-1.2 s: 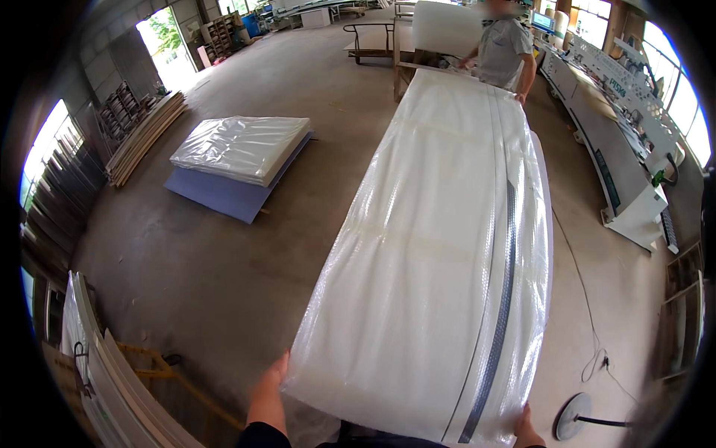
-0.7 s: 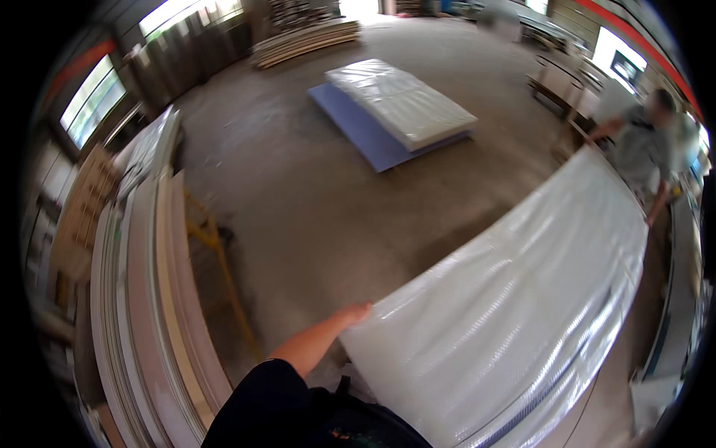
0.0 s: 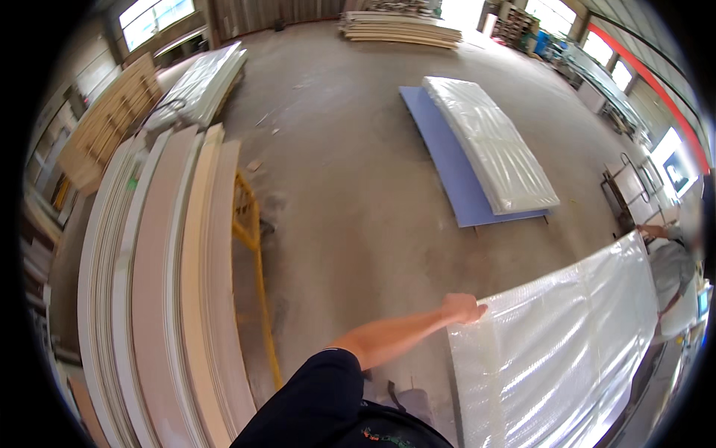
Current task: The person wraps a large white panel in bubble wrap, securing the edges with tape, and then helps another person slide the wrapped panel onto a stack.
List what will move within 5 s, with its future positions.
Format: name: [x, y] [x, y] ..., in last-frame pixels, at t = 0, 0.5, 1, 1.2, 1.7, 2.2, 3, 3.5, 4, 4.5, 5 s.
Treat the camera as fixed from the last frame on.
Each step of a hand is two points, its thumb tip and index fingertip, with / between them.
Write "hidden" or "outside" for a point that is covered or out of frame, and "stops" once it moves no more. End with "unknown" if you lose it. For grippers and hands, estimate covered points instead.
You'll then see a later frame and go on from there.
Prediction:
bubble-wrapped white panel with dark stripe: [576, 347] [557, 341] [556, 279] [533, 262] [466, 203] [427, 140] [363, 80] [329, 46] [295, 51] [268, 51] [240, 55]
left hand: [486, 317]/[466, 324] [461, 234]/[440, 240] [431, 157]/[415, 162] [420, 139]/[405, 143] [399, 103]/[392, 107] [396, 77]/[396, 83] [382, 38]/[382, 46] [355, 29]/[359, 35] [342, 31]/[348, 36] [322, 26]/[326, 33] [298, 23]/[307, 26]
right hand: [542, 429]/[527, 430] [522, 429]/[503, 432] [393, 403]/[379, 399] [351, 341]/[343, 341] [288, 202]/[284, 209] [291, 97]/[289, 107] [282, 56]/[281, 64] [268, 37]/[264, 44] [259, 31]/[255, 37] [248, 28]/[244, 34] [225, 39]/[224, 45]

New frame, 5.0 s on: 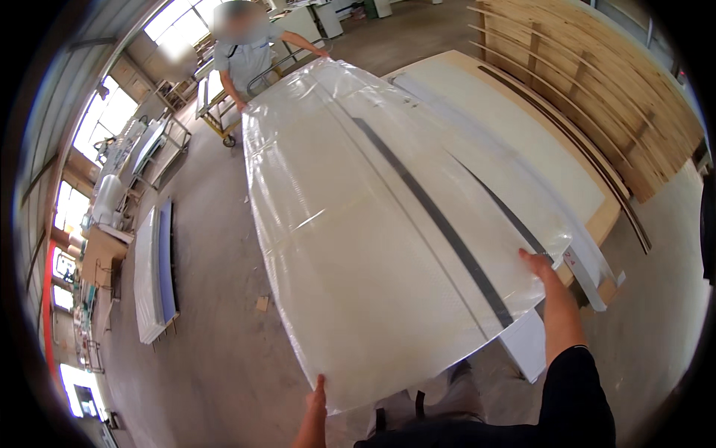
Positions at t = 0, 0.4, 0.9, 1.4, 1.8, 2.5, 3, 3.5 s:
bubble-wrapped white panel with dark stripe: [375, 207] [410, 196] [401, 192] [381, 170] stops
left hand: [322, 375]/[320, 394] [389, 363]/[376, 379] [413, 407]/[401, 413] [401, 401]/[395, 403] [354, 443]/[352, 441] [320, 428]/[324, 427] [198, 390]/[202, 388] [126, 356]/[124, 351]
right hand: [520, 250]/[530, 261] [554, 221]/[566, 216] [546, 258]/[562, 236] [500, 367]/[507, 357] [465, 361]/[471, 352] [345, 334]/[347, 326] [266, 327]/[271, 322] [243, 333]/[250, 332]

